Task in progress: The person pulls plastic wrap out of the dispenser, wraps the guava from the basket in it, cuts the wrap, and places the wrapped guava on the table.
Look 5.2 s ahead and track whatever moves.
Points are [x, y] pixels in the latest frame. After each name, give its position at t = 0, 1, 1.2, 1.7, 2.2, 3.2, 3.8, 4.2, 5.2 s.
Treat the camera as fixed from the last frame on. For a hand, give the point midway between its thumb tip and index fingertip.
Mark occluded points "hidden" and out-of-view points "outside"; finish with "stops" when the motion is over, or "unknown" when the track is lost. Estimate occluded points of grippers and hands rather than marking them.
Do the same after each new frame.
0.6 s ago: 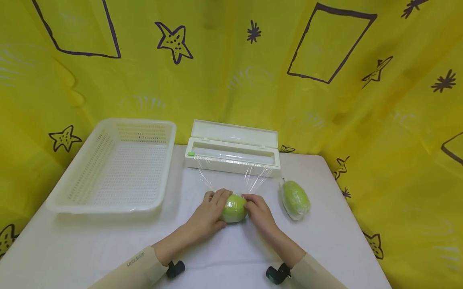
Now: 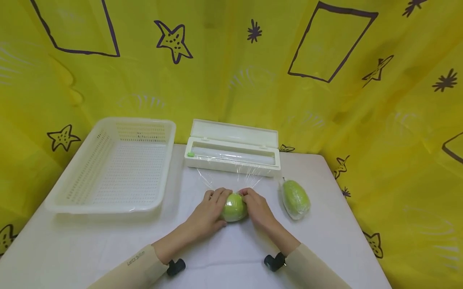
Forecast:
green guava: [234, 207] [229, 205] [225, 205] [226, 204] [226, 205] [229, 199] [227, 195] [227, 192] [226, 185]
clear plastic wrap sheet: [231, 181] [230, 179] [229, 179] [229, 180] [230, 180] [231, 176] [230, 175] [230, 174] [228, 171]
left hand: [232, 209] [232, 203] [229, 203] [227, 211] [230, 203] [228, 203] [223, 193] [223, 191] [227, 183]
right hand: [246, 195] [233, 206] [233, 204] [232, 206] [231, 205] [232, 199] [232, 196] [234, 193] [232, 188]

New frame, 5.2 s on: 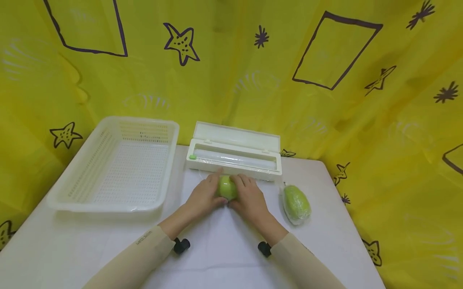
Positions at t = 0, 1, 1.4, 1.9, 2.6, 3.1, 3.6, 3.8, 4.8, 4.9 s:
green guava: [228, 188] [232, 177] [234, 176] [233, 176] [230, 174] [234, 177] [234, 179] [230, 176] [235, 177] [235, 178]
left hand: [229, 186] [233, 177] [232, 178] [232, 178] [233, 175] [233, 180] [233, 178] [233, 178] [227, 175] [227, 176]
right hand: [234, 191] [236, 179] stops

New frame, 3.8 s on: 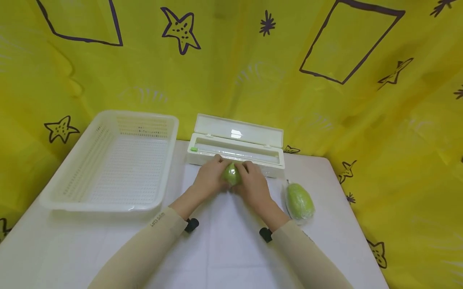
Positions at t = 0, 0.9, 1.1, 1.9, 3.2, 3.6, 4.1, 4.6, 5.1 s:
clear plastic wrap sheet: [233, 167] [240, 174] [241, 175] [238, 172] [221, 172] [226, 170] [229, 170] [227, 170] [223, 172]
left hand: [234, 176] [228, 173] [228, 174] [229, 177] [207, 180] [220, 169] [224, 168] [226, 174] [211, 169]

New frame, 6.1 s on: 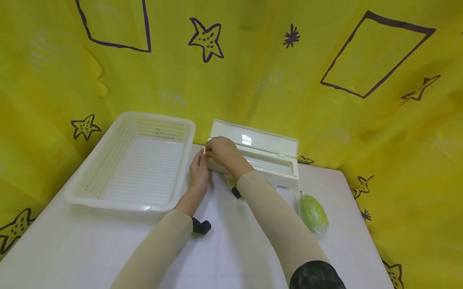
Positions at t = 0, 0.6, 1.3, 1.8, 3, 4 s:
small green slide cutter: hidden hidden hidden hidden [258, 165] [298, 175]
right hand: [210, 155] [225, 159] [231, 159] [233, 161] [262, 166] unknown

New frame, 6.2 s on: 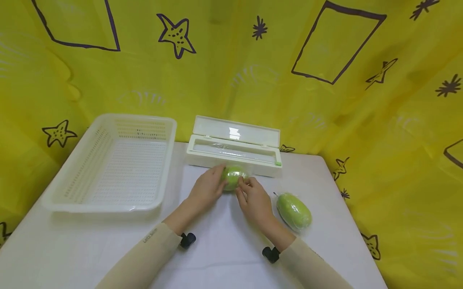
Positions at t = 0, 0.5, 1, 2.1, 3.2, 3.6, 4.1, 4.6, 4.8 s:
left hand: [230, 174] [235, 172] [240, 173] [239, 172] [220, 175] [224, 176] [228, 174] [230, 179] [230, 175]
right hand: [240, 183] [237, 181] [244, 166] [239, 169] [239, 178] stops

